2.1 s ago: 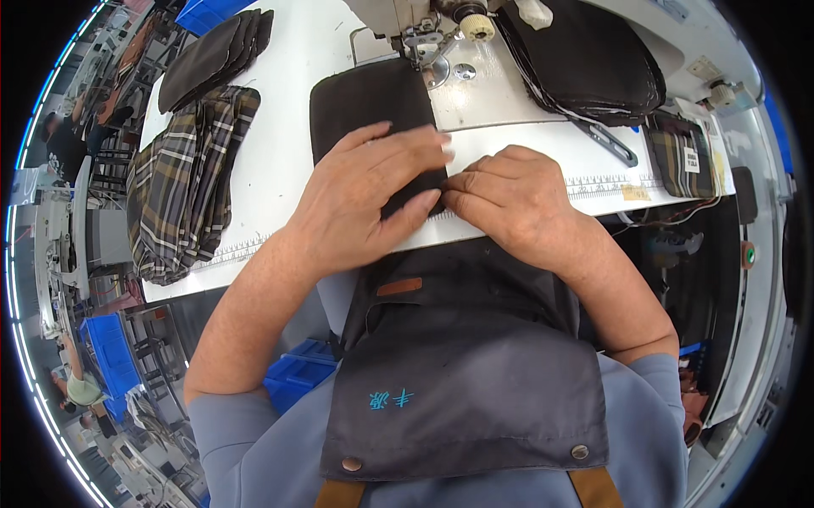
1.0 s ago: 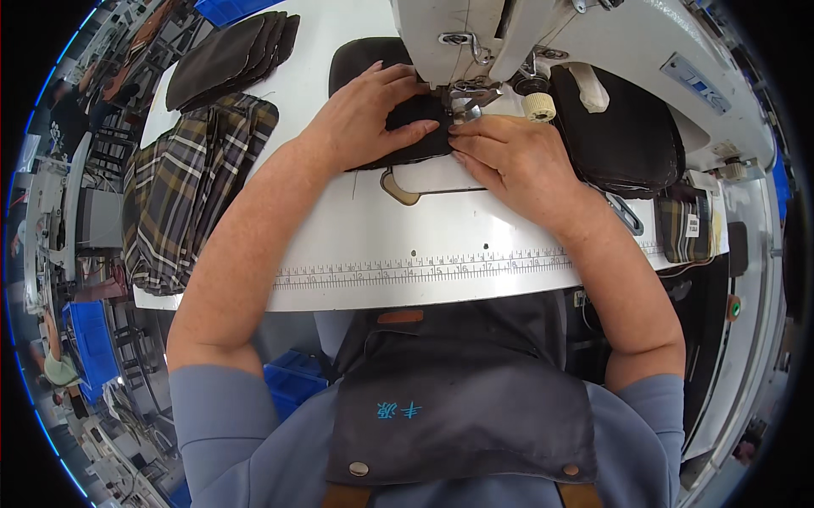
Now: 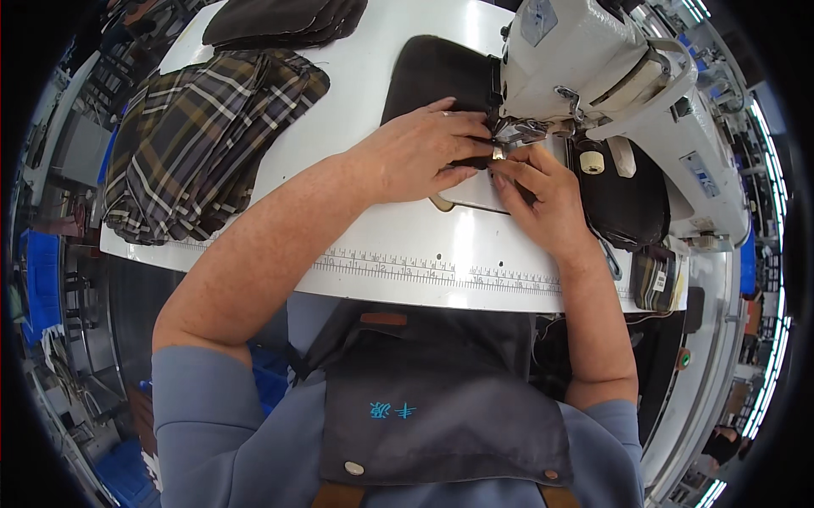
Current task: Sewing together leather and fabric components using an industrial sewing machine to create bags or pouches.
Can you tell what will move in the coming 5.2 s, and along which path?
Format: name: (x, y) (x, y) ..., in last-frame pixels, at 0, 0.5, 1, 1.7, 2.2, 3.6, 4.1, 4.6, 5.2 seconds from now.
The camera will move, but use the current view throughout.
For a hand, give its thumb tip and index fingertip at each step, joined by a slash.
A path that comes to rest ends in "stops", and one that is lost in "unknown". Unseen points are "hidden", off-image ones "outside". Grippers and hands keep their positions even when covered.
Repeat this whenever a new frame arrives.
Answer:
black rounded fabric panel: (439, 102) (402, 193) (380, 189) (370, 170) stops
thin sewing thread: hidden hidden hidden (561, 23) (624, 89) (474, 218) (437, 241) (440, 255) (510, 124)
left hand: (471, 173)/(483, 150) (405, 286)/(412, 259) (443, 204)/(469, 150) (579, 33)/(562, 8) (601, 171)/(584, 95) (467, 268)/(453, 268) (427, 297)/(418, 294) (438, 313)/(424, 310) (481, 271)/(473, 255)
right hand: (499, 181)/(495, 167) (496, 184)/(481, 161) (490, 190)/(491, 184) (478, 190)/(487, 191) (482, 190)/(484, 185) (561, 147)/(575, 179) (563, 131)/(581, 170) (563, 157)/(583, 181) (531, 125)/(501, 127)

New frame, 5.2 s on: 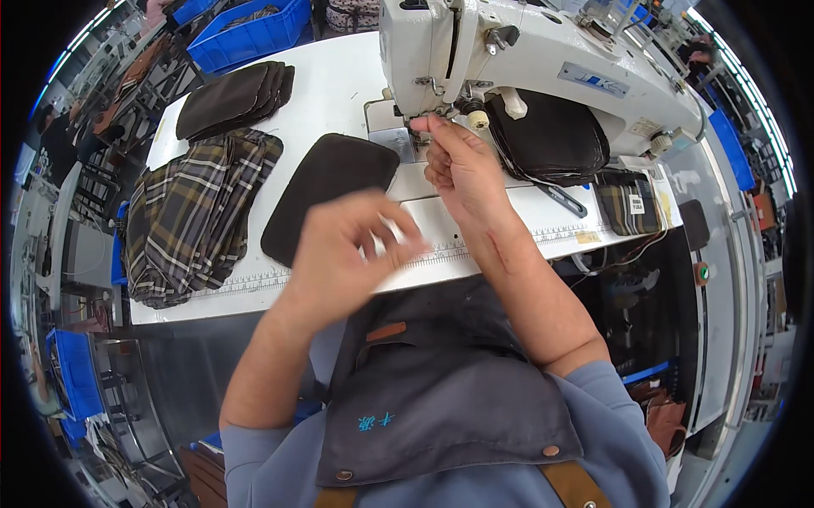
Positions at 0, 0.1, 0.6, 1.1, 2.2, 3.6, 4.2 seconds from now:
metal thread snips: (562, 197) (562, 197) (562, 197) (562, 197) (562, 197) (548, 190) (479, 244)
thin sewing thread: (416, 124) (415, 122) (425, 153) (439, 147) (411, 123) (452, 237) (455, 240)
left hand: (419, 242)/(410, 232) (414, 135)/(407, 108) (414, 138)/(420, 128) (436, 147)/(428, 144) (405, 117)/(395, 121) (447, 246)/(443, 241) (450, 246)/(446, 239)
right hand: (433, 117)/(411, 130) (423, 119)/(401, 134) (439, 163)/(416, 172) (437, 150)/(421, 157) (412, 126)/(407, 132) (552, 204)/(554, 191) (471, 252)/(487, 240)

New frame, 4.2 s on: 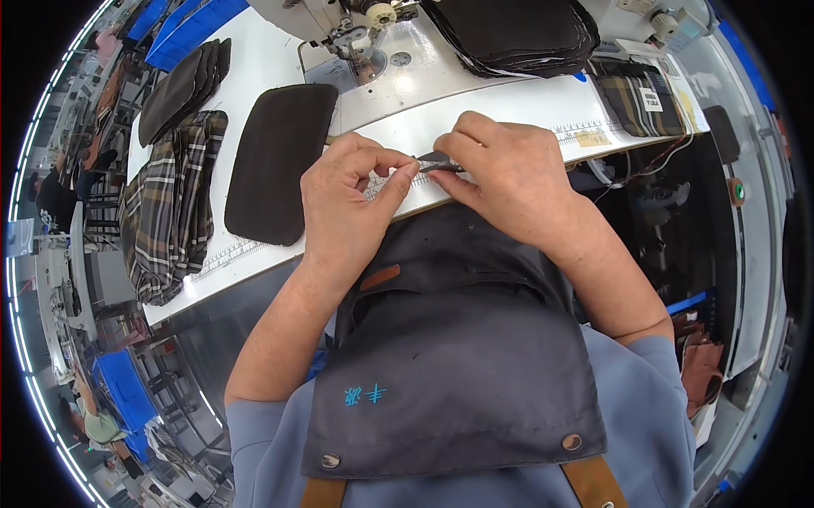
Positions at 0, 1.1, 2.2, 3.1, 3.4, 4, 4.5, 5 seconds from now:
metal thread snips: (445, 163) (462, 140) (510, 117) (488, 118) (494, 125) (526, 124) (519, 120) (516, 128)
thin sewing thread: (417, 164) (420, 127) (413, 140) (426, 149) (426, 148) (347, 106) (355, 97) (349, 63)
left hand: (412, 171)/(406, 165) (411, 136)/(405, 127) (403, 151)/(398, 142) (419, 159)/(411, 150) (424, 161)/(413, 150) (394, 295)/(398, 253) (345, 255)/(378, 235) (339, 73)/(336, 70)
right hand: (440, 174)/(456, 157) (451, 135)/(437, 163) (460, 126)/(468, 128) (452, 142)/(458, 132) (435, 157)/(435, 136) (519, 139)/(513, 130) (511, 130)/(526, 133) (508, 129)/(517, 128)

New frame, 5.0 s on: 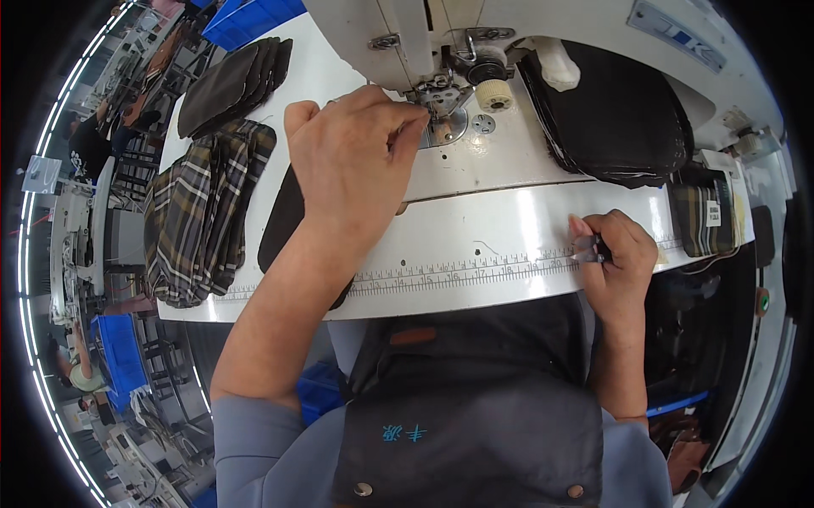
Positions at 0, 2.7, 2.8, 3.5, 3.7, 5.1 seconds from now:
metal thread snips: (591, 249) hidden hidden (540, 222) (565, 240) (618, 233)
thin sewing thread: (429, 117) (432, 104) (432, 104) (500, 192) (509, 200) (440, 223)
left hand: (415, 125)/(413, 121) (417, 105)/(414, 105) (417, 105)/(414, 105) (484, 192)/(486, 185) (483, 199)/(487, 190) (426, 231)/(427, 221)
right hand: (576, 227)/(585, 230) (447, 114)/(459, 107) (445, 112)/(458, 107) (510, 207)/(511, 202) (534, 220)/(534, 215) (678, 203)/(682, 199)

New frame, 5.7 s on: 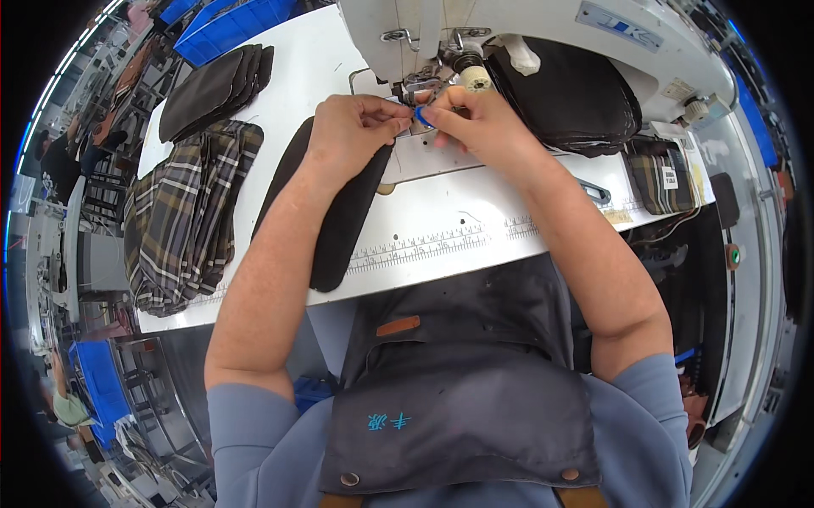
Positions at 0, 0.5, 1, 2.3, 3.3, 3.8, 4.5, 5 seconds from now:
blue needle threader: (422, 116) (437, 110) (431, 102) (433, 103) (436, 103) (435, 104) stops
right hand: (420, 116)/(431, 131) (444, 114)/(446, 105) stops

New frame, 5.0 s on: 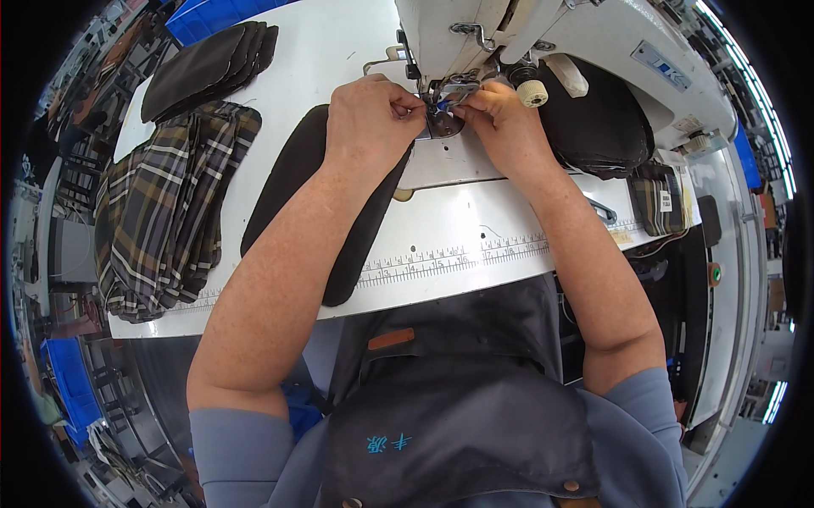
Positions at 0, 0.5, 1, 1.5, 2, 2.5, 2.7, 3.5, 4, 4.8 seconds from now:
black rounded fabric panel: (354, 220) (354, 220) (354, 220) (354, 220) (354, 220) (354, 220) (354, 220) (366, 233) (369, 224) (355, 222)
blue needle threader: (443, 108) (442, 106) (455, 110) (509, 190) (438, 225) (455, 228) (553, 200) hidden hidden hidden
thin sewing thread: (426, 110) (430, 110) (430, 108) (475, 177) (477, 176) (470, 200) (466, 185) (466, 185) hidden hidden
left hand: (417, 114)/(413, 108) (420, 115)/(417, 108) (414, 110)/(415, 100) (458, 168)/(458, 158) (468, 175)/(448, 176) (473, 207)/(464, 202) (426, 199)/(451, 165) (419, 183)/(414, 142) (422, 169)/(423, 131) (388, 118)/(384, 86)
right hand: (460, 113)/(456, 104) (459, 113)/(453, 103) (468, 113)/(461, 103) (524, 200)/(516, 183) (496, 214)/(503, 193) (484, 253)/(488, 239) (573, 221)/(580, 213) (560, 202)/(562, 183) (467, 148)/(467, 134) (460, 179)/(458, 167)

